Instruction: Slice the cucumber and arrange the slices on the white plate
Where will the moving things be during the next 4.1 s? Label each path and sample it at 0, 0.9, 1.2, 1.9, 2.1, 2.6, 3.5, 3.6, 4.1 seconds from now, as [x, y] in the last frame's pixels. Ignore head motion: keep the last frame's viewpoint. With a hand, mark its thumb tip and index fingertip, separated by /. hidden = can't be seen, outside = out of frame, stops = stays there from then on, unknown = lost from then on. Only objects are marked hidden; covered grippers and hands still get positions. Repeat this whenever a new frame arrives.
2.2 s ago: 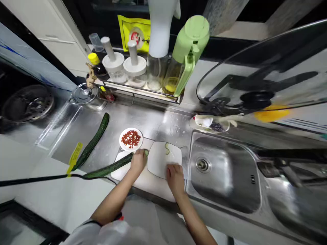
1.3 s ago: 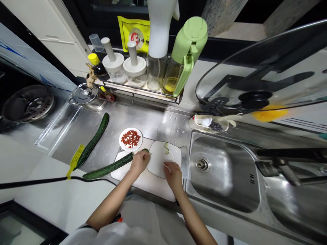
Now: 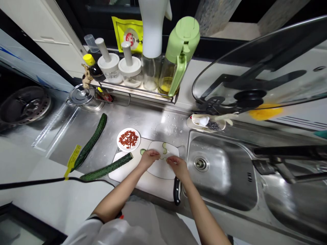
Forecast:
thin cucumber slice: [163, 157] [165, 148] stops
thin cucumber slice: [143, 151] [143, 151] [143, 151] [143, 151] [143, 151] [143, 152] [158, 162] [159, 162] [163, 168]
left hand: [160, 156]/[159, 155] [161, 148]/[162, 148] [161, 148]/[161, 148] [156, 149]/[157, 149] [141, 155]/[143, 152] [141, 155]/[142, 152] [158, 163]/[157, 163] [159, 162]/[158, 163] [163, 165]/[162, 162]
right hand: [168, 159]/[167, 161] [169, 147]/[168, 148] [169, 147]/[168, 147] [170, 150]/[168, 150] [171, 157]/[169, 156] [167, 166]/[165, 165] [160, 163]/[159, 163] [161, 163]/[160, 163] [166, 168]/[164, 168]

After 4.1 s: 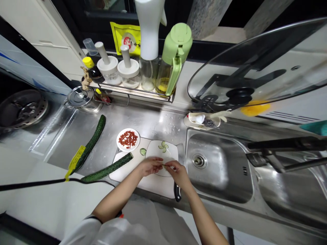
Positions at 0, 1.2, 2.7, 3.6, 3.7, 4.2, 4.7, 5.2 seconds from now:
thin cucumber slice: [163, 165] [172, 158] stops
thin cucumber slice: [143, 152] [143, 152] [143, 152] [143, 152] [143, 152] [143, 152] [157, 162] [164, 169]
left hand: [163, 163]/[162, 160] [168, 160]/[171, 158] [169, 165]/[173, 160] [154, 158]/[158, 153] [143, 153]/[144, 148] [141, 154]/[142, 151] [155, 161]/[155, 163] [162, 162]/[163, 167]
right hand: [166, 166]/[164, 166] [176, 158]/[176, 159] [177, 167]/[174, 160] [178, 168]/[176, 161] [177, 169]/[175, 162] [173, 171]/[170, 165] [165, 165]/[163, 161] [167, 169]/[165, 170]

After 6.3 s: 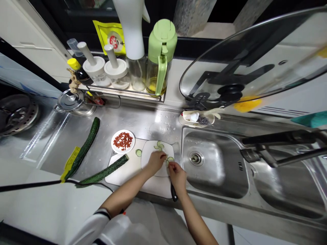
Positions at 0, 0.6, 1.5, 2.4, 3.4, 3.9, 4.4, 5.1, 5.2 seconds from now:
thin cucumber slice: [138, 153] [138, 153] [138, 153] [139, 153] [139, 152] [154, 167] [155, 165] [154, 169] [154, 169]
left hand: [166, 156]/[168, 157] [167, 156]/[167, 157] [166, 156]/[166, 158] [136, 156]/[138, 153] [137, 156]/[139, 155] [154, 165]/[154, 167] [155, 165]/[154, 160] [154, 165]/[154, 165] [154, 164]/[154, 164]
right hand: [171, 165]/[169, 164] [171, 164]/[169, 162] [171, 164]/[169, 162] [166, 170]/[165, 168] [161, 172]/[159, 170] [157, 165]/[156, 166] [157, 169]/[156, 169] stops

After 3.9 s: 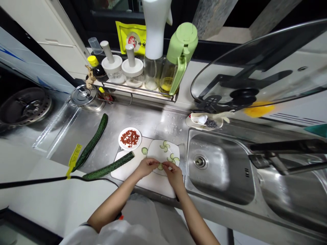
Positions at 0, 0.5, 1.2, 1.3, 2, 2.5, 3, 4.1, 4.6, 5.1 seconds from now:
thin cucumber slice: [145, 151] [145, 151] [145, 151] [145, 151] [145, 151] [145, 151] [145, 151] [145, 151] [158, 164] [160, 166]
left hand: [160, 164]/[160, 165] [161, 163]/[160, 160] [159, 164]/[160, 164] [159, 164]/[160, 163] [158, 163]/[159, 163] [158, 163]/[159, 163] [148, 157]/[150, 156] [143, 154]/[145, 152] [158, 164]/[157, 165] [160, 164]/[158, 159]
right hand: [163, 164]/[162, 165] [163, 168]/[162, 168] [164, 168]/[162, 169] [164, 168]/[162, 169] [162, 171]/[158, 166] [162, 171]/[158, 165] [165, 171]/[161, 166] [163, 171]/[160, 167] [160, 165]/[159, 165] [162, 167]/[160, 168]

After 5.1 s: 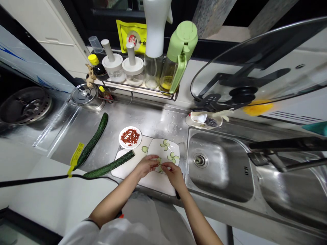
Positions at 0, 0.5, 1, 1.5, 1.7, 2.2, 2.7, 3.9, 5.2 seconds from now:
thin cucumber slice: [145, 149] [145, 149] [145, 149] [145, 149] [145, 149] [145, 149] [146, 149] [157, 161] [153, 151]
left hand: [160, 162]/[158, 158] [155, 163]/[156, 160] [156, 164]/[158, 162] [156, 165]/[158, 162] [156, 165]/[158, 163] [144, 153]/[146, 150] [144, 151]/[145, 148] [157, 158]/[156, 155] [149, 152]/[149, 149]
right hand: [162, 165]/[161, 166] [166, 164]/[164, 164] [165, 162]/[162, 163] [164, 162]/[163, 164] [165, 162]/[163, 164] [166, 165]/[162, 165] [165, 168]/[162, 168] [160, 162]/[158, 162] [158, 153]/[156, 151]

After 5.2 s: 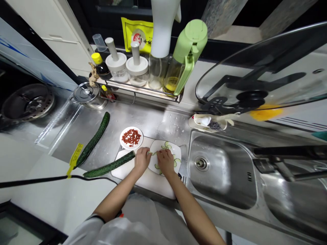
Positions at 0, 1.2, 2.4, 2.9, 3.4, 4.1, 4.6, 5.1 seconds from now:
thin cucumber slice: hidden hidden [147, 149] [153, 159] [153, 164] [157, 163] [155, 155] [155, 154]
left hand: [150, 153]/[150, 151] [149, 152]/[149, 150] [145, 150]/[145, 149] [152, 160]/[153, 161] [153, 158]/[154, 165] [156, 162]/[154, 160] [153, 152]/[154, 152] [153, 150]/[156, 149]
right hand: [158, 155]/[157, 153] [159, 160]/[157, 154] [158, 167]/[155, 164] [157, 164]/[155, 158] [158, 164]/[156, 165] [159, 165]/[158, 166] [158, 160]/[156, 159] [158, 157]/[156, 156]

